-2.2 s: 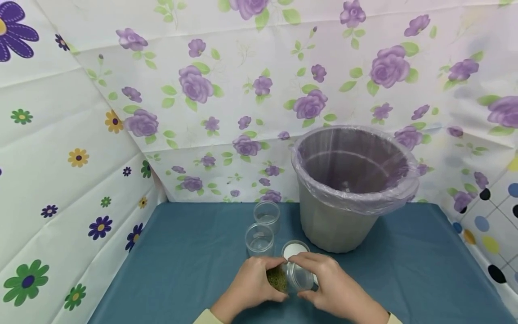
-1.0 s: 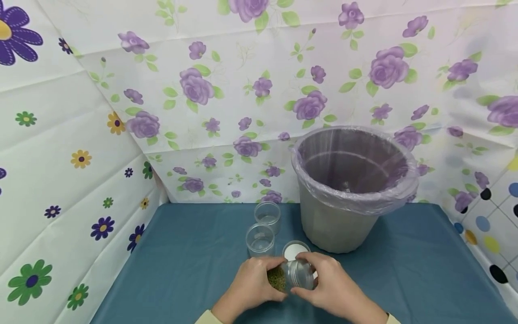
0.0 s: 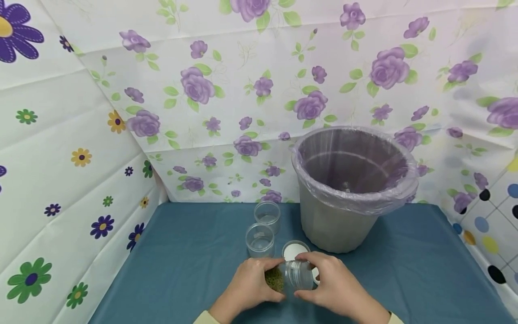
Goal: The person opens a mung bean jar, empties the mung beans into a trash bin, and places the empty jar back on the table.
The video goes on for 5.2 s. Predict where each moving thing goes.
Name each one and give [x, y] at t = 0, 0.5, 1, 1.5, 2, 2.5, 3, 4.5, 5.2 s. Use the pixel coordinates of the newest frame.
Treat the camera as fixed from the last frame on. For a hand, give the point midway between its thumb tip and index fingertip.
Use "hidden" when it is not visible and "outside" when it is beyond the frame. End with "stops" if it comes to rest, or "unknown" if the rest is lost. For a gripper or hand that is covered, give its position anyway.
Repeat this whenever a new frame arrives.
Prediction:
clear plastic mung bean jar: [278, 277] [267, 268] [260, 262] [260, 262] [259, 262] [254, 255] [239, 230] [230, 207] [236, 182]
clear plastic jar lid: [303, 274] [311, 268] [305, 279] [295, 284] stops
left hand: [284, 275] [272, 264] [262, 259] [261, 258] [260, 258] [257, 252] [243, 229] [233, 205] [241, 186]
right hand: [289, 272] [295, 265] [296, 273] [285, 278] [287, 280] [291, 275] [306, 247] [399, 157] [406, 163]

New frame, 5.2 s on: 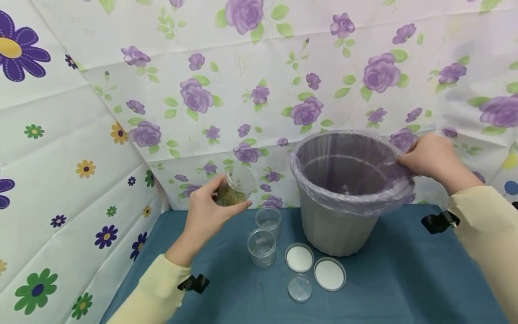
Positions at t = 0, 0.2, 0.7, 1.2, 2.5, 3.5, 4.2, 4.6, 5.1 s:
clear plastic mung bean jar: [236, 187] [236, 165] [270, 121] [287, 122] [303, 136] stops
left hand: [240, 191] [239, 167] [266, 126] [282, 125] [296, 135] stops

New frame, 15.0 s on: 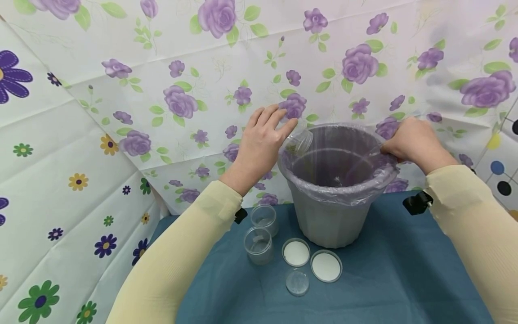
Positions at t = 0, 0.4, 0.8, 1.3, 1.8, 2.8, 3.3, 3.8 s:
clear plastic mung bean jar: [292, 136] [294, 138] [298, 140] [294, 140] [296, 137] [247, 153] [220, 201] [232, 224]
left hand: [284, 126] [287, 127] [289, 128] [287, 129] [288, 126] [245, 154] [223, 197] [232, 219]

